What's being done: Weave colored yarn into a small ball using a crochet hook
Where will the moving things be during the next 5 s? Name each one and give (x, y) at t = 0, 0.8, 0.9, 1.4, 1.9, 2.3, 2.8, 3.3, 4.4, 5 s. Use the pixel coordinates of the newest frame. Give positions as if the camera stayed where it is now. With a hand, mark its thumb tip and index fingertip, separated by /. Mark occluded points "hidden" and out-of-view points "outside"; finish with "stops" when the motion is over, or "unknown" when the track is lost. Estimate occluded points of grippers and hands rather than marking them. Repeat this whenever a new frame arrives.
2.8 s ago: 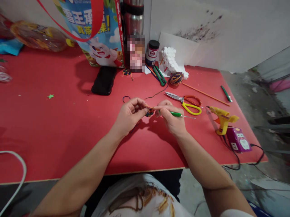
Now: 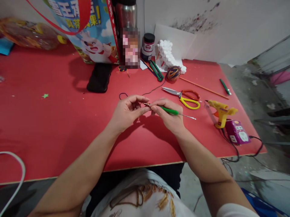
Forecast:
green-handled crochet hook: (170, 111) (172, 111) (171, 111) (165, 116) (170, 114) (172, 113) (168, 115) (167, 116) (166, 119) (161, 122)
small multicolored crocheted yarn piece: (147, 107) (146, 107) (146, 106) (142, 107) (144, 106) (146, 105) (142, 103) (144, 105) (144, 104) (145, 107)
left hand: (153, 109)/(148, 101) (148, 101)/(144, 105) (149, 102)/(144, 104) (146, 100)/(143, 103) (144, 95)/(146, 102) (147, 98)/(145, 104) (143, 95)/(144, 97) (149, 103)/(144, 98) (148, 105)/(145, 94) (150, 107)/(145, 94)
right hand: (152, 107)/(150, 107) (157, 105)/(152, 103) (157, 105)/(151, 103) (151, 110)/(144, 107) (157, 108)/(147, 104) (159, 105)/(150, 102) (157, 107)/(147, 104) (155, 109)/(146, 105) (155, 112)/(147, 108) (151, 112)/(146, 108)

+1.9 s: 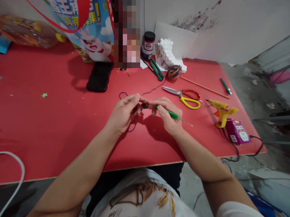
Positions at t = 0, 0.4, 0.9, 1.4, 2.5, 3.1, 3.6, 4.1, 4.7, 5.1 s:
green-handled crochet hook: (171, 114) (173, 112) (169, 115) (168, 116) (167, 119) (162, 122) (166, 121) (168, 123) (178, 121) (179, 117)
small multicolored crocheted yarn piece: (145, 105) (147, 104) (143, 102) (144, 104) (145, 104) (146, 107) (145, 107) (141, 109) (137, 113) (137, 115)
left hand: (144, 95)/(147, 102) (148, 98)/(146, 104) (144, 94)/(145, 97) (149, 102)/(145, 97) (149, 104)/(145, 94) (151, 107)/(146, 93) (152, 108)/(146, 94) (147, 108)/(147, 94) (142, 109)/(149, 98) (143, 111)/(149, 99)
right hand: (158, 107)/(148, 103) (160, 105)/(150, 102) (158, 107)/(148, 103) (156, 108)/(146, 104) (156, 111)/(148, 107) (152, 112)/(146, 108) (154, 111)/(148, 108) (153, 116)/(145, 113) (161, 118)/(153, 117) (164, 116)/(156, 117)

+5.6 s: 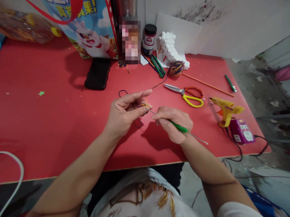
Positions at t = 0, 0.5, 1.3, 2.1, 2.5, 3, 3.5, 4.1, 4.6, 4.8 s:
green-handled crochet hook: (179, 127) (176, 127) (180, 119) (174, 119) (170, 125) (153, 127) (142, 124) (134, 126) (132, 128) (131, 129)
small multicolored crocheted yarn piece: (144, 107) (143, 107) (143, 107) (145, 110) (145, 109) (138, 111) (137, 107) (132, 108) (131, 110) (131, 111)
scissors with red and yellow handles: (185, 94) (185, 94) (185, 94) (185, 94) (185, 94) (185, 94) (182, 92) (184, 94) (185, 99) (189, 101)
left hand: (152, 109)/(148, 91) (152, 110)/(151, 88) (154, 110)/(151, 89) (153, 107)/(150, 88) (154, 109)/(151, 88) (147, 103)/(147, 88) (147, 110)/(147, 89) (136, 111)/(144, 87) stops
right hand: (159, 119)/(151, 121) (157, 120)/(150, 121) (162, 113)/(155, 111) (158, 111)/(153, 108) (153, 117)/(148, 114) (147, 115)/(139, 111) (187, 98)/(181, 91) (188, 96)/(182, 90) (183, 106)/(181, 102) (185, 110)/(187, 109)

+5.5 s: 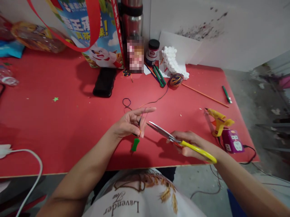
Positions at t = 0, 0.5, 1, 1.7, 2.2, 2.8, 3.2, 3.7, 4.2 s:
green-handled crochet hook: (135, 144) (134, 145) (136, 148) (144, 131) (159, 134) (168, 132) (166, 125) (164, 127) (164, 130)
small multicolored crocheted yarn piece: (138, 128) (138, 129) (141, 132) (139, 119) (143, 117) stops
scissors with red and yellow handles: (180, 143) (180, 143) (178, 144) (174, 115) stops
left hand: (142, 135)/(155, 109) (142, 136)/(156, 111) (145, 140)/(160, 116) (147, 114)/(146, 100) (147, 117)/(146, 100) (148, 117)/(145, 100) (149, 118)/(147, 101) (148, 118)/(149, 102) (148, 118)/(148, 104)
right hand: (182, 155)/(168, 145) (179, 156)/(165, 144) (177, 159)/(164, 144) (175, 117)/(176, 112) (151, 125)/(145, 116) (161, 123)/(155, 116) (152, 123)/(153, 116) (153, 121)/(152, 122) (152, 124)/(152, 125)

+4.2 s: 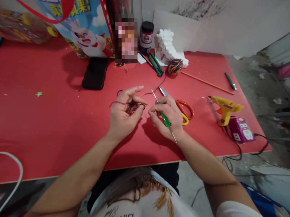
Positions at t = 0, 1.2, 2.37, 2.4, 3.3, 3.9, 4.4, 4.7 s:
green-handled crochet hook: (165, 118) (161, 113) (162, 114) (162, 114) (166, 113) (170, 110) (165, 112) (166, 111)
small multicolored crocheted yarn piece: (139, 107) (147, 106) (146, 108) (146, 108) (148, 112) (149, 112) (146, 109) (146, 109)
left hand: (145, 106)/(143, 89) (147, 106)/(147, 100) (150, 108)/(144, 105) (150, 110)/(145, 105) (153, 112)/(145, 109) (152, 114)/(144, 111) (145, 107)/(149, 104) (145, 105)/(147, 105)
right hand: (150, 113)/(150, 113) (152, 108)/(149, 107) (150, 108)/(149, 109) (149, 108)/(149, 109) (149, 108)/(149, 109) (153, 109)/(151, 107) (148, 111)/(151, 108) (149, 107)/(151, 107)

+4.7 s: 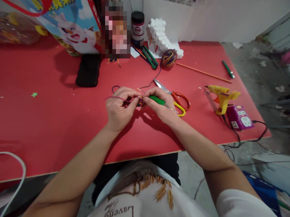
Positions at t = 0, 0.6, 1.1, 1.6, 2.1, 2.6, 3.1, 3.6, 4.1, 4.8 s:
green-handled crochet hook: (157, 100) (162, 101) (161, 99) (160, 102) (149, 107) stops
left hand: (139, 97)/(141, 97) (145, 100)/(140, 102) (143, 99)/(139, 100) (139, 100)/(143, 100) (138, 99)/(140, 98) (142, 101)/(142, 102) (142, 101)/(143, 104) (141, 99)/(141, 102) (142, 97)/(144, 99) (139, 94)/(133, 97)
right hand: (142, 98)/(144, 99) (144, 102)/(145, 102) (144, 99)/(145, 98) (144, 101)/(142, 100) (149, 97)/(142, 95) (144, 101)/(143, 103) (149, 98)/(146, 99) (145, 103)/(148, 101) (149, 99)/(146, 98) (149, 103)/(154, 106)

